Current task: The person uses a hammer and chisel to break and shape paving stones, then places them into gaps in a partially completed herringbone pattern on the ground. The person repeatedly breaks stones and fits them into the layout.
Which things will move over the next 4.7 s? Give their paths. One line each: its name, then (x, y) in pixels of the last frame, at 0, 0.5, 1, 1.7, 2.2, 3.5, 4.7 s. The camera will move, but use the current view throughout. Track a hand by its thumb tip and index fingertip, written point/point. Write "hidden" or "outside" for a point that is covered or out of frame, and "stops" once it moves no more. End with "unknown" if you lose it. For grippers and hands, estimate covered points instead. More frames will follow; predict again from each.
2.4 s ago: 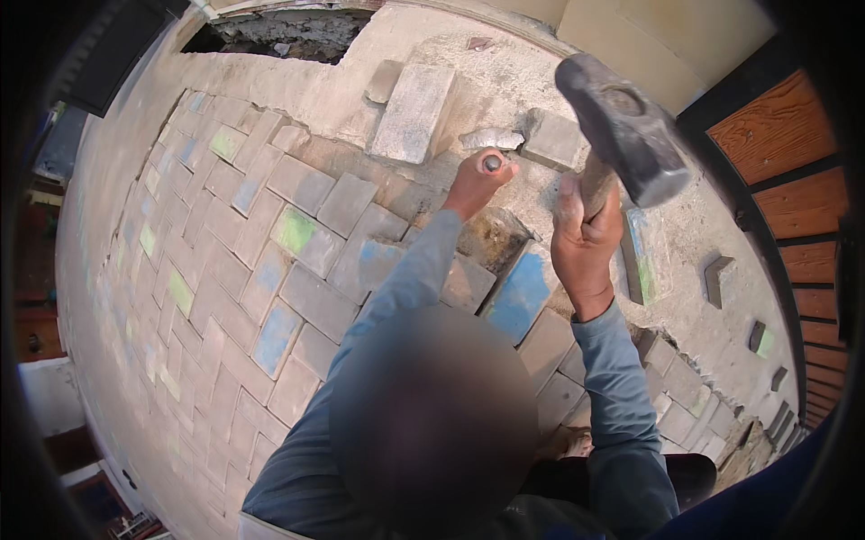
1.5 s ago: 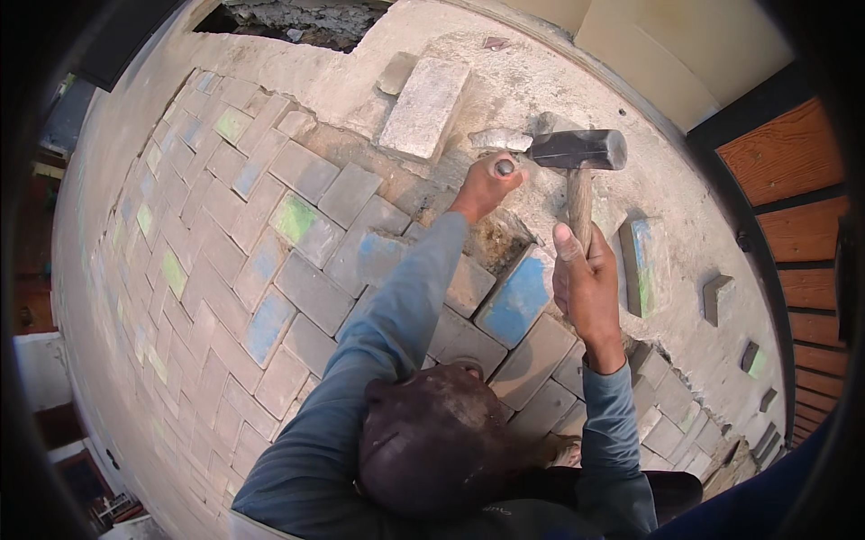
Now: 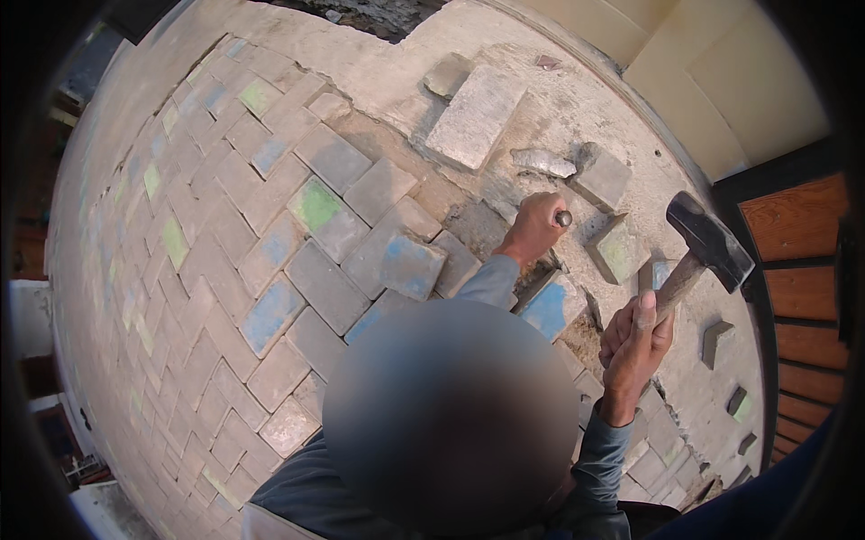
hammer with wooden handle: (691, 267) (570, 286) (535, 382) (530, 390) stops
chisel with red grip: (561, 219) (539, 245) hidden hidden hidden hidden hidden
long white concrete fragment: (543, 162) (543, 162) (543, 162) (543, 162) (543, 162) (572, 168) hidden
small concrete fragment: hidden (485, 248) (485, 248) (474, 230) (455, 215) (518, 177) hidden
left hand: (571, 220)/(557, 215) (544, 239)/(537, 235) (457, 347)/(450, 327) (438, 340)/(426, 315) (440, 339)/(429, 314) (439, 339)/(429, 314) (447, 291)/(440, 263)
right hand: (651, 291)/(638, 304) (554, 317)/(553, 327) (531, 416)/(540, 422) (485, 246)/(473, 218) (464, 235)/(447, 221) (528, 192)/(518, 161) (623, 310)/(629, 278)

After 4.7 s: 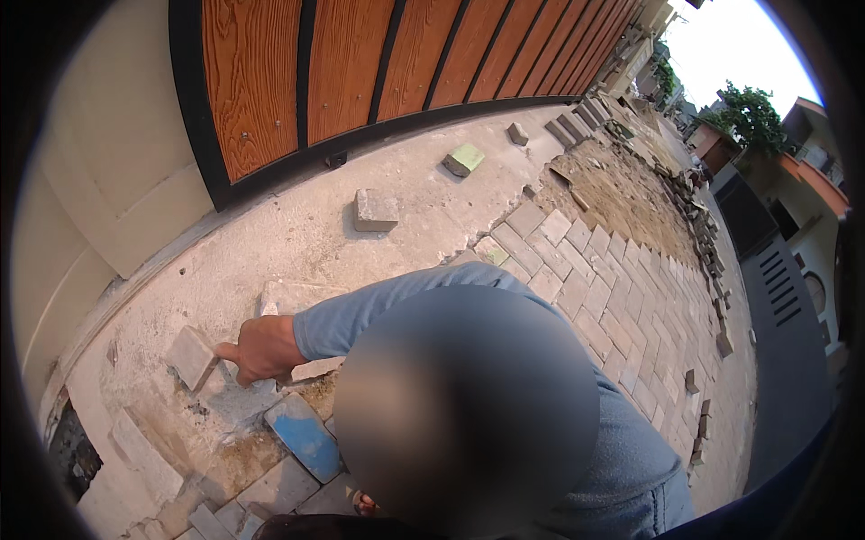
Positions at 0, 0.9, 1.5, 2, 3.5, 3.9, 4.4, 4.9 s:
hammer with wooden handle: (371, 453) (371, 453) (371, 453) (371, 453) hidden (260, 433) (242, 420) (237, 433)
small blue-stained paver piece: hidden hidden (247, 509) (259, 523) (273, 431) stops
left hand: (288, 495)/(265, 497) (284, 426)/(247, 415) (262, 511)/(219, 512) (277, 518)/(234, 536) (254, 450)/(247, 446) (255, 453)/(250, 450) (257, 453)/(253, 453) (251, 506)/(231, 501)
right hand: (286, 381)/(257, 373) (583, 274)/(578, 260) (471, 326)/(462, 319) (447, 327)/(442, 306) (380, 456)/(375, 440) (284, 447)/(280, 426) (261, 436)/(267, 419) (259, 443)/(264, 423)

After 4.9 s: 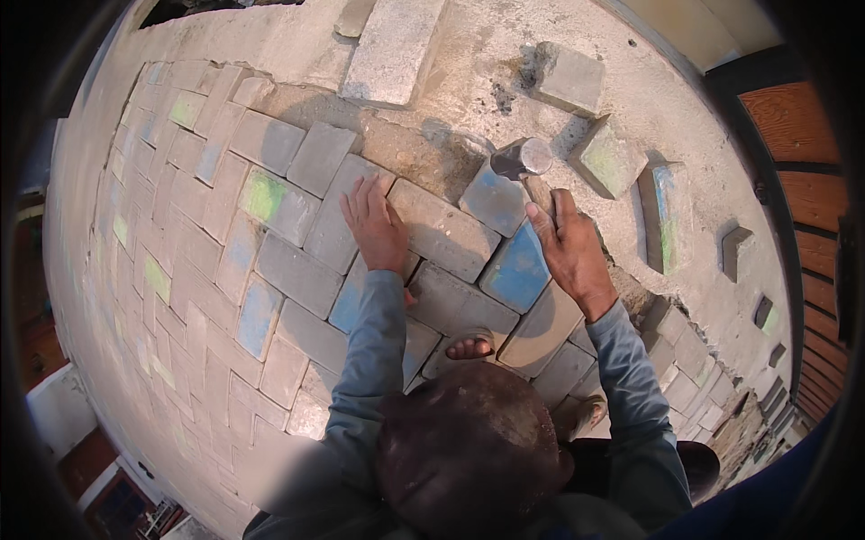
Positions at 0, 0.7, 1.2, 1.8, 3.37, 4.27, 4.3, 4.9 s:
hammer with wooden handle: (531, 175) (515, 194) (517, 170) (521, 231) hidden (536, 290) stops
large rectangular grey paver: (393, 50) (393, 50) (393, 50) (393, 50) (454, 66) (716, 245) stops
left hand: (387, 203)/(381, 176) (352, 220)/(326, 205) (352, 221)/(326, 205) (351, 221)/(324, 204) (343, 224)/(320, 207) stops
right hand: (530, 209)/(552, 207) (515, 216)/(535, 210) (520, 195)/(542, 194) (518, 259)/(529, 253) (489, 84)/(467, 98) (743, 222)/(750, 213) (730, 204)/(737, 193) (387, 101)/(397, 40)

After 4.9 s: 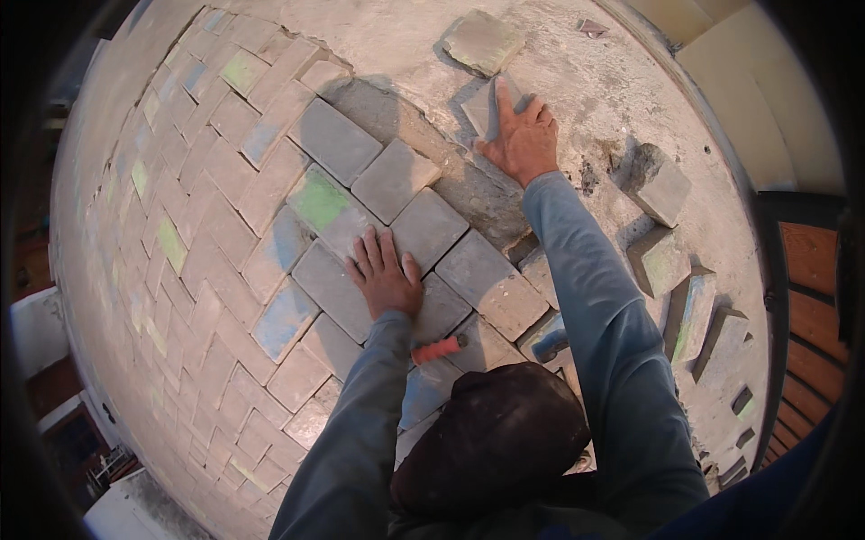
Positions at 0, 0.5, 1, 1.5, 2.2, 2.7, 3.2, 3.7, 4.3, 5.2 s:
hammer with wooden handle: (557, 351) (557, 351) (557, 351) (544, 341) (624, 361) (748, 436) (730, 407) hidden hidden (618, 186)
chisel with red grip: (438, 350) (438, 350) (438, 350) (438, 350) (422, 310) (407, 274) (526, 128) (543, 153) (544, 150) (562, 167)
square grey paver piece: (489, 108) (631, 104) stops
right hand: (475, 141)/(504, 83) (639, 134)/(650, 100) (672, 419)/(675, 404) (545, 373)/(557, 350) (613, 387)/(611, 377) (724, 456)/(729, 447) (708, 418)/(695, 414) (807, 377)/(806, 320) unknown

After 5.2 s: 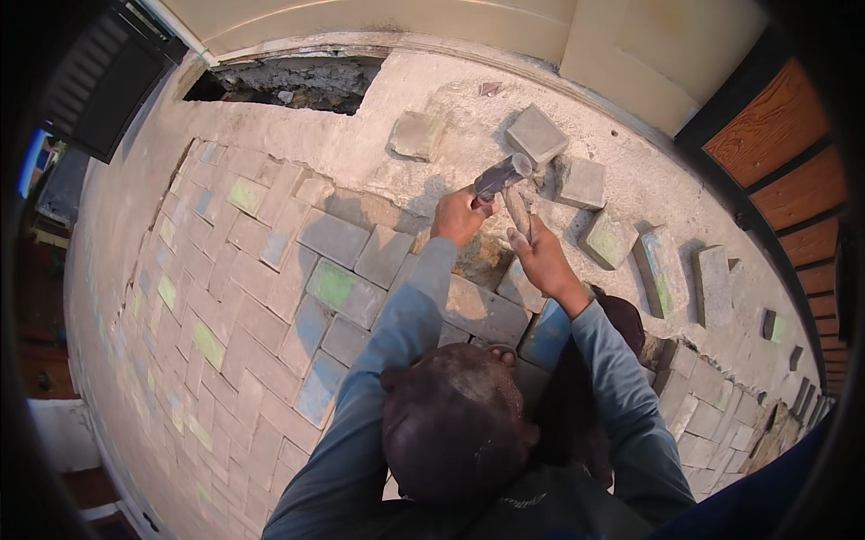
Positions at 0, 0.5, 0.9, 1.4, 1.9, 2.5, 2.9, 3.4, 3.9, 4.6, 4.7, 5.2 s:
hammer with wooden handle: (512, 196) (759, 194) (646, 87) (518, 167) (498, 201) (506, 198) (711, 164) (570, 164) (520, 226) (527, 316) stops
chisel with red grip: (482, 205) (472, 198) (462, 203) (470, 200) (475, 201) (474, 204) (466, 204) (470, 202) (485, 217) (450, 240) (450, 240) (417, 270)
left hand: (497, 209)/(484, 200) (483, 210)/(474, 200) (476, 210)/(467, 203) (484, 208)/(472, 200) (489, 206)/(477, 196) (490, 208)/(482, 197) (477, 215)/(469, 203) (474, 208)/(464, 196) (483, 221)/(474, 207) (437, 249)/(441, 225) (436, 244)/(445, 222) (443, 243)/(446, 226)
right hand: (512, 232)/(521, 222) (683, 159)/(654, 156) (618, 125)/(597, 134) (519, 218)/(528, 217) (498, 241)/(511, 235) (512, 245)/(521, 234) (741, 130)/(687, 131) (559, 210)/(557, 224) (518, 264)/(523, 271) (525, 347)/(533, 353) stops

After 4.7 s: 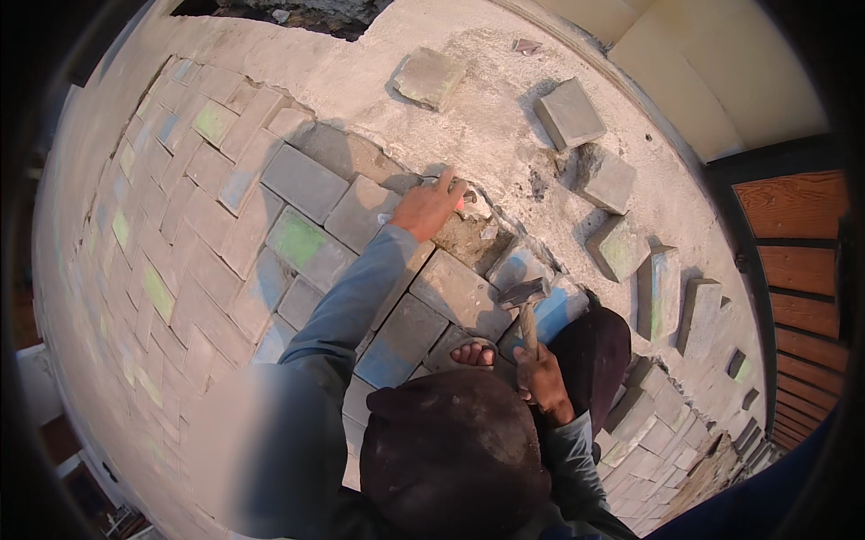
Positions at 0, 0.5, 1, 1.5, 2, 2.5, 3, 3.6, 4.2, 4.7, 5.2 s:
hammer with wooden handle: (526, 313) (528, 313) (530, 313) (529, 313) (531, 304) (656, 91) (498, 120) (481, 124) (480, 122) (738, 133) (749, 49)
chisel with red grip: (458, 204) (416, 231) (367, 264) (396, 233) (422, 137) (433, 125) (427, 132) (426, 129) (433, 131) (442, 132) (432, 135)
rough grey concrete chunk: (474, 205) (474, 208) (393, 270) (360, 283) hidden hidden hidden hidden hidden hidden hidden
left hand: (441, 206)/(458, 183) (449, 206)/(458, 187) (372, 286)/(369, 253) (402, 254)/(391, 232) (434, 144)/(427, 135) (440, 140)/(433, 132) (440, 141)/(430, 135) (440, 140)/(432, 132) (448, 136)/(439, 126) (454, 147)/(443, 134) (444, 148)/(434, 134)
right hand: (517, 351)/(523, 357) (518, 346)/(525, 355) (522, 346)/(528, 357) (522, 344)/(527, 353) (528, 339)/(527, 348) (634, 152)/(592, 144) (495, 165)/(504, 179) (484, 175)/(502, 181) (484, 174)/(502, 176) (520, 117)/(538, 114) unknown

